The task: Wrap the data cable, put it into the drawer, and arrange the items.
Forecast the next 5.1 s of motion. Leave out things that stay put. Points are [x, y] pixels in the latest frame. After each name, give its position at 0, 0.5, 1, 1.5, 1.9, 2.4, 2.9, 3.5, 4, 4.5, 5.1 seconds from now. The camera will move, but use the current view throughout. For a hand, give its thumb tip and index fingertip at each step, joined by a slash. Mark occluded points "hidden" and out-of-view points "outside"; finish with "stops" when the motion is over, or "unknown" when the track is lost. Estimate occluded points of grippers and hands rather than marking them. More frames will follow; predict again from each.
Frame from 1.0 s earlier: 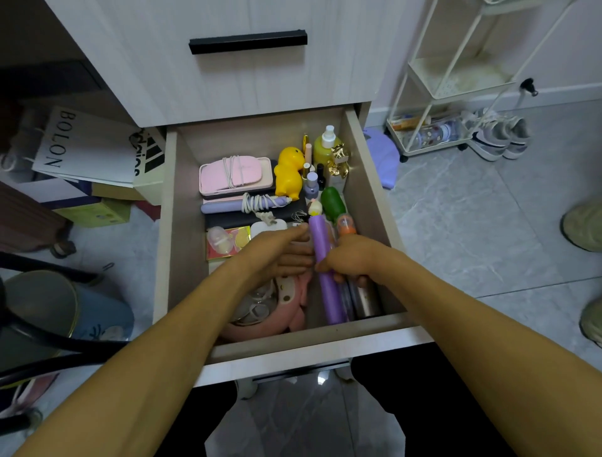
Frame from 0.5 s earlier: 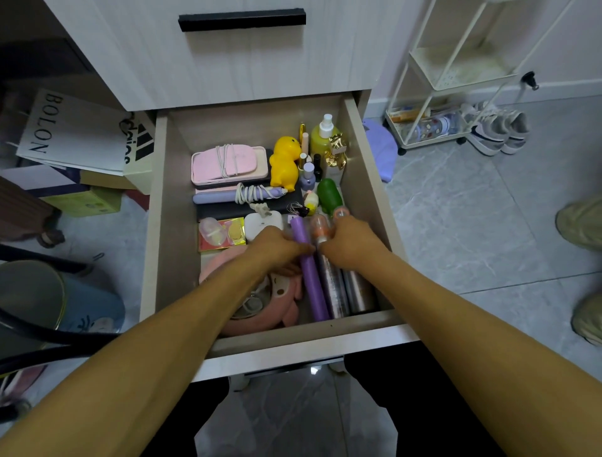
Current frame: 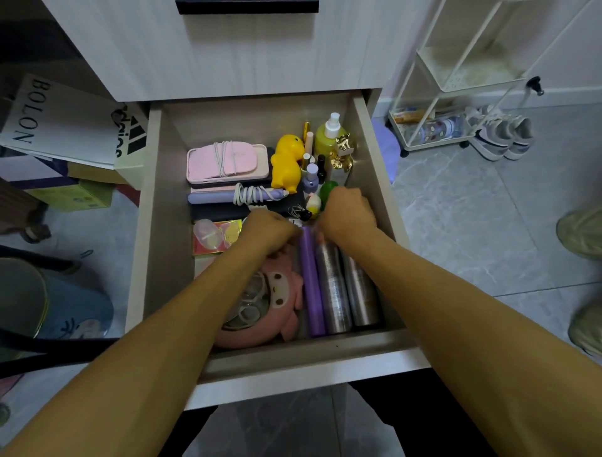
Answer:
green bottle: [327, 190] [318, 186] [311, 187] [305, 207] [288, 188] [289, 190] [291, 201] [329, 182] [354, 180] [349, 186] [349, 186]
small white and yellow bottle: [313, 204] [313, 204] [313, 204] [313, 204] [313, 204] [313, 204] [313, 204] hidden hidden [331, 199] [332, 197]
silver spray can with orange cap: [360, 287] [360, 287] [360, 287] [360, 287] [360, 287] [355, 278] [356, 286] [373, 269] stops
left hand: [298, 230]/[296, 238] [288, 217]/[293, 217] [288, 214]/[294, 214] [313, 221]/[314, 198] [288, 204]/[281, 189] [292, 204]/[283, 188] [292, 214]/[280, 198] [321, 203]/[316, 191] [335, 203]/[325, 198] [319, 205]/[315, 190] [312, 207]/[319, 194]
right hand: [331, 211]/[333, 205] [336, 193]/[334, 188] [335, 196]/[333, 180] [326, 215]/[323, 197] [326, 197]/[329, 189] [325, 225]/[327, 217] [335, 262]/[331, 230] [355, 194]/[356, 194] [390, 169]/[379, 166] [384, 168]/[376, 169] [365, 181]/[363, 178]

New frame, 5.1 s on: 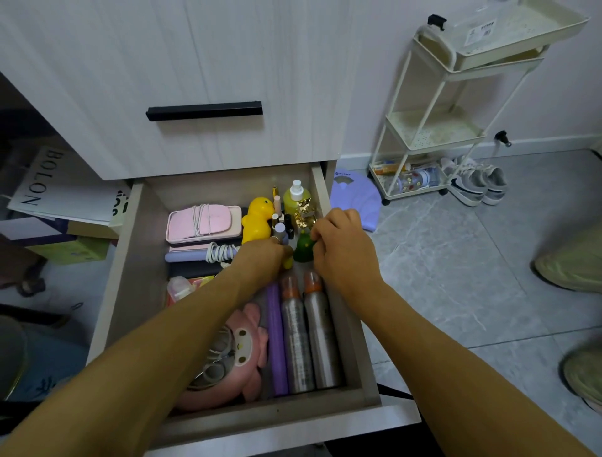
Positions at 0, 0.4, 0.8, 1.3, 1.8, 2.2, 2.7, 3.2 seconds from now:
light wood drawer: [243, 306] [243, 306] [243, 306] [243, 306] [231, 287] [237, 258] [243, 213] [242, 207]
small white and yellow bottle: [287, 259] [265, 282] [265, 282] [265, 282] [265, 282] [265, 282] hidden hidden
left hand: [282, 262]/[290, 249] [251, 276]/[259, 268] [215, 322]/[221, 318] outside/[112, 451] [128, 444]/[150, 412] [168, 357]/[167, 319] [207, 239]/[184, 215] [206, 213]/[187, 190]
right hand: [321, 242]/[319, 239] [313, 262]/[311, 259] [283, 347]/[277, 344] [244, 448]/[241, 409] [239, 404]/[240, 376] [241, 347]/[236, 345] [248, 240]/[241, 243] [249, 223]/[240, 229]

